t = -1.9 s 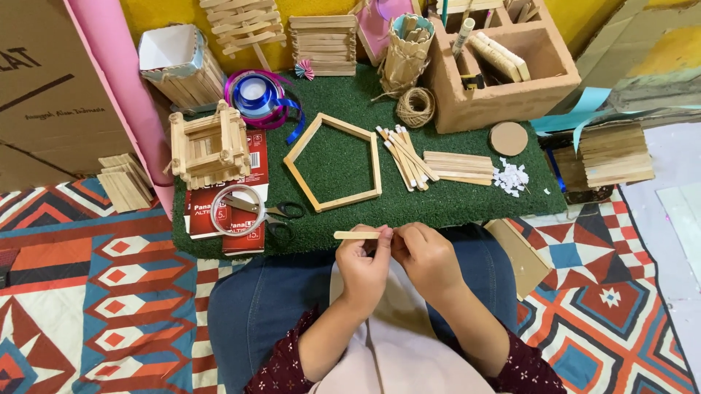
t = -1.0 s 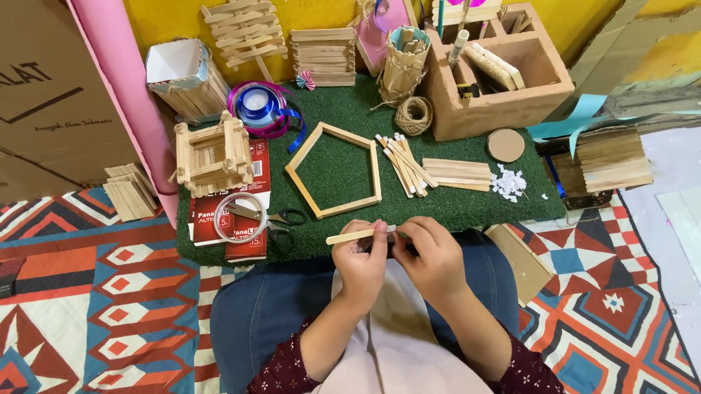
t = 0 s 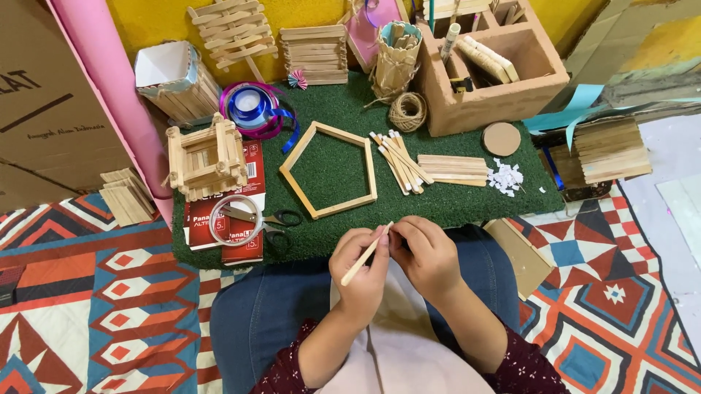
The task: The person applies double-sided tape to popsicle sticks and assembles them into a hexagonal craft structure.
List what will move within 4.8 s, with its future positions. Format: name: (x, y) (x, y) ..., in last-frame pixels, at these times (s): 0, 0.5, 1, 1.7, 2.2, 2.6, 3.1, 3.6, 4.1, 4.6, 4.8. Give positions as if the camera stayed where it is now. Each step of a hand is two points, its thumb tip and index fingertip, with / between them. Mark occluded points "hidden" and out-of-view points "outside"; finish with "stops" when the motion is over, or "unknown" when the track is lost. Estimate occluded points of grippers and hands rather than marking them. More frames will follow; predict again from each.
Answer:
wooden popsicle stick: (366, 255) (374, 269) (342, 239) (336, 222) (351, 192) (333, 207) (329, 203) stops
left hand: (386, 234)/(385, 241) (396, 251)/(395, 243) (369, 230)/(369, 232) (359, 213)/(358, 224) (343, 212)/(300, 181) (330, 219)/(323, 207) (322, 214)/(318, 207) (321, 208)/(318, 206) (322, 209)/(318, 206) (324, 216)/(318, 206) (315, 213)/(318, 207)
right hand: (390, 227)/(390, 226) (397, 245)/(402, 232) (497, 181)/(496, 180) (406, 214)/(399, 197) (394, 189)/(389, 184) (375, 198)/(372, 193) (373, 200)/(369, 193) (373, 199)/(368, 193) (377, 200)/(369, 189) (376, 195)/(369, 191) (377, 195)/(369, 190)

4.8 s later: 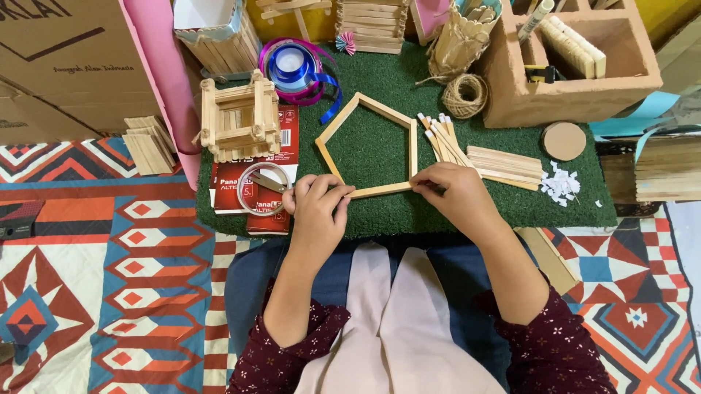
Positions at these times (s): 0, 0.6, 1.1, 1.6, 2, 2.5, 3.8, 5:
left hand: (349, 198)/(353, 191) (349, 189)/(355, 183) (371, 228)/(376, 191) (367, 227)/(370, 187) (357, 236)/(361, 193) (398, 238)/(404, 201) (413, 212)/(420, 220) (410, 214)/(417, 214)
right hand: (421, 187)/(413, 181) (420, 194)/(416, 178) (392, 219)/(385, 187) (416, 208)/(407, 177) (467, 172)/(463, 155) (472, 149)/(474, 153) (417, 191)/(417, 192) (418, 197)/(424, 197)

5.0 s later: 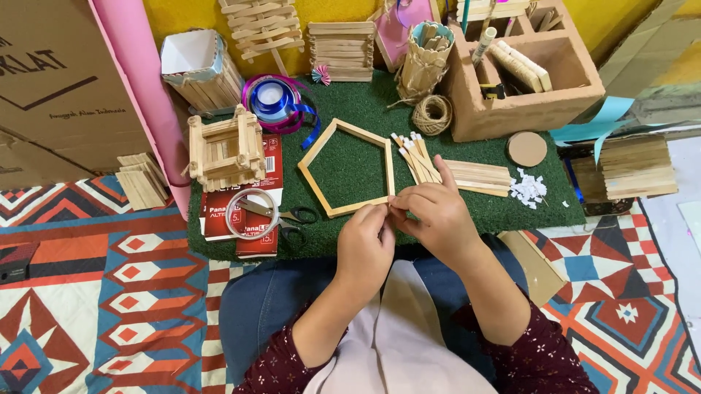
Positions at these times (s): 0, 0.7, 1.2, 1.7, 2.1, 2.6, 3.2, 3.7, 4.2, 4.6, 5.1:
wooden popsicle stick: (388, 216) (388, 216) (383, 235) (390, 223) (391, 219) (370, 216) (361, 204) (352, 200) (355, 192) (351, 202) (351, 201)
left hand: (384, 221)/(391, 220) (389, 220)/(396, 220) (391, 227)/(396, 230) (390, 229)/(398, 230) (388, 224)/(396, 222) (367, 197)/(371, 187) (351, 189)/(353, 182) (338, 188)/(339, 179) (362, 192)/(359, 180) (383, 199)/(380, 193) (379, 199)/(379, 194)
right hand: (392, 204)/(396, 204) (397, 203)/(395, 200) (398, 204)/(399, 206) (395, 206)/(399, 206) (400, 204)/(400, 205) (536, 166)/(541, 170) (533, 185)/(542, 188) (527, 169)/(528, 159) (391, 214)/(386, 204) (388, 200)/(387, 192) (387, 203)/(386, 192)

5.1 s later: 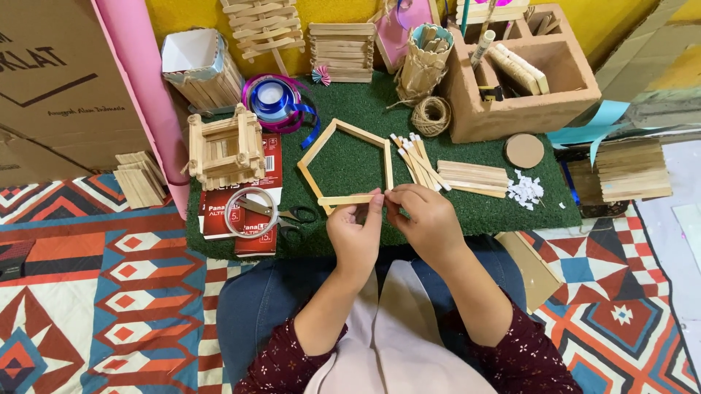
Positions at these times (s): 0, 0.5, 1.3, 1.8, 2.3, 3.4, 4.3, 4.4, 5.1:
wooden popsicle stick: (352, 199) (357, 200) (361, 213) (357, 213) (363, 220) (357, 218) (351, 214) (353, 217) (357, 208)
left hand: (380, 198)/(379, 193) (385, 200)/(383, 192) (391, 202)/(389, 201) (387, 199)/(383, 198) (389, 201)/(391, 205) (388, 206)/(387, 208) (384, 202)/(382, 207) (383, 204)/(382, 210) (386, 205)/(388, 206)
right hand: (388, 201)/(388, 190) (389, 196)/(390, 193) (393, 197)/(392, 199) (396, 196)/(393, 192) (397, 194)/(394, 196) (394, 198)/(396, 197) (397, 201)/(393, 198) (393, 200)/(390, 198) (441, 196)/(441, 196)

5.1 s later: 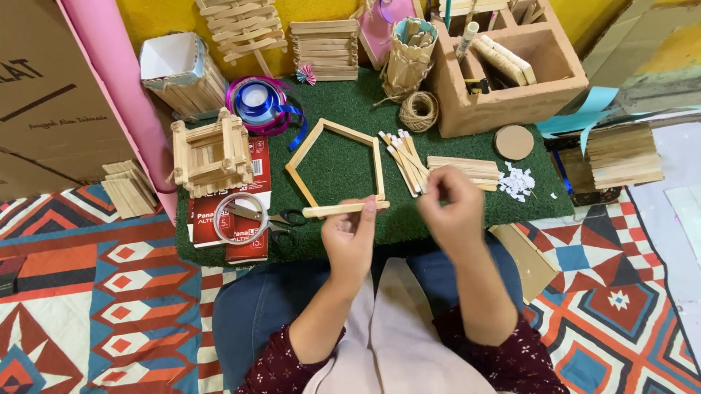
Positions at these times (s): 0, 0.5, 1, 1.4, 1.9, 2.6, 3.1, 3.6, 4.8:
wooden popsicle stick: (346, 208) (345, 191) (375, 168) (354, 128) (348, 125) (348, 125) (349, 128) stops
left hand: (374, 203)/(377, 204) (368, 203)/(368, 198) (357, 161)/(354, 173) (341, 117)/(341, 120) (326, 128)/(324, 117) (326, 127)/(327, 118) (328, 128)/(328, 123) (332, 129)/(328, 123) (334, 130)/(332, 125)
right hand: (430, 191)/(429, 192) (531, 177)/(533, 173) (408, 182)/(396, 159) (389, 137)/(384, 133) (377, 134)/(372, 130) (374, 136)/(369, 132) (373, 137)/(369, 134) (375, 141)/(373, 128) (374, 142)/(376, 137)

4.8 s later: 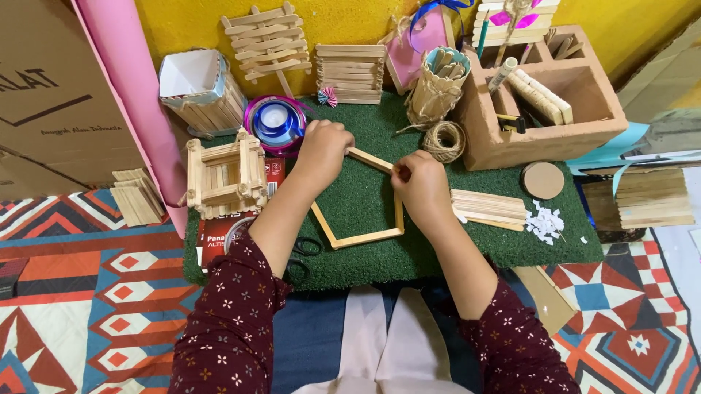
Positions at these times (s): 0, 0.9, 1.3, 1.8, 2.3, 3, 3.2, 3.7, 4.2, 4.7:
wooden popsicle stick: (371, 160) (372, 160) (383, 166) (388, 166) (395, 173) (370, 158) (369, 157) (364, 159) (397, 205) (397, 205)
wooden popsicle stick: hidden hidden hidden hidden hidden hidden hidden (441, 184) (459, 192) (416, 253)
left hand: (352, 154)/(350, 149) (357, 153)/(346, 148) (377, 166)/(369, 162) (377, 164)/(371, 158) (379, 167)/(384, 162) (401, 176)/(394, 175) (401, 171)/(395, 174) (389, 178)/(395, 168) (388, 169)/(402, 149) (420, 241)/(419, 242)
right hand: (396, 176)/(398, 171) (398, 173)/(399, 168) (395, 175)/(397, 172) (413, 184)/(398, 172) (448, 184)/(441, 171) (439, 189)/(440, 181) (441, 189)/(441, 183) (444, 191)/(446, 184) (461, 201)/(462, 192) (416, 253)/(419, 248)

